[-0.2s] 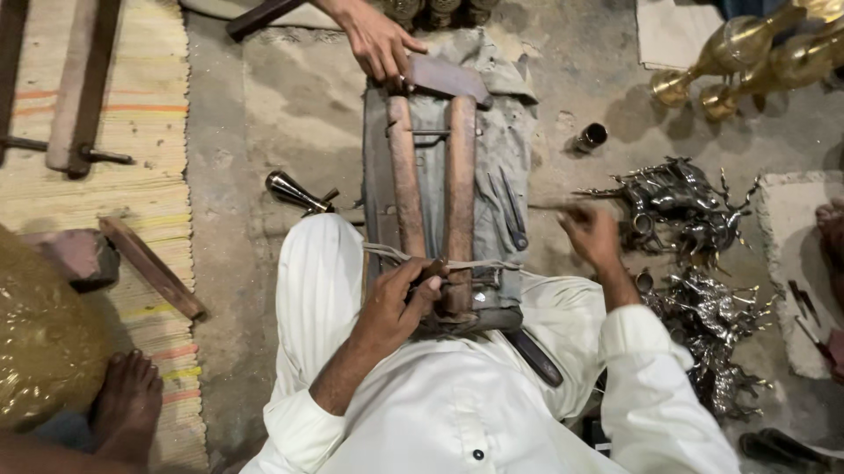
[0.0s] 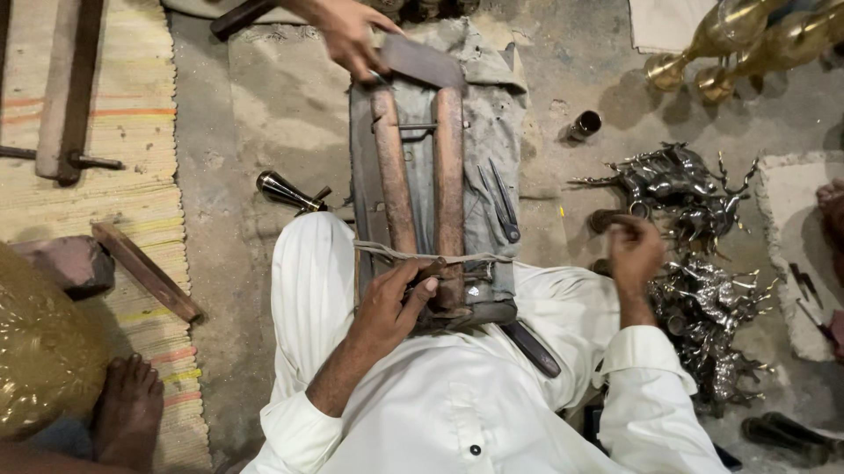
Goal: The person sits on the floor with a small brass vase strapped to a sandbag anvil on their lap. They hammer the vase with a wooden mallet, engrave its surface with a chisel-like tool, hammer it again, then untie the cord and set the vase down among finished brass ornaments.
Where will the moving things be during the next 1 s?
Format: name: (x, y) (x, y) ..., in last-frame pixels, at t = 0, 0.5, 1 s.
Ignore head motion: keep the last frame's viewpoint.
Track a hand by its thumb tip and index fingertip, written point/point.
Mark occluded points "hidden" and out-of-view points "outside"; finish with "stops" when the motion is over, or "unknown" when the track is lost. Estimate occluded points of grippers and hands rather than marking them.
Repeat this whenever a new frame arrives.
left hand: (435, 280)/(433, 262) (430, 286)/(427, 271) (395, 286)/(396, 272)
right hand: (612, 212)/(619, 203) (642, 258)/(671, 249) (771, 370)/(792, 372)

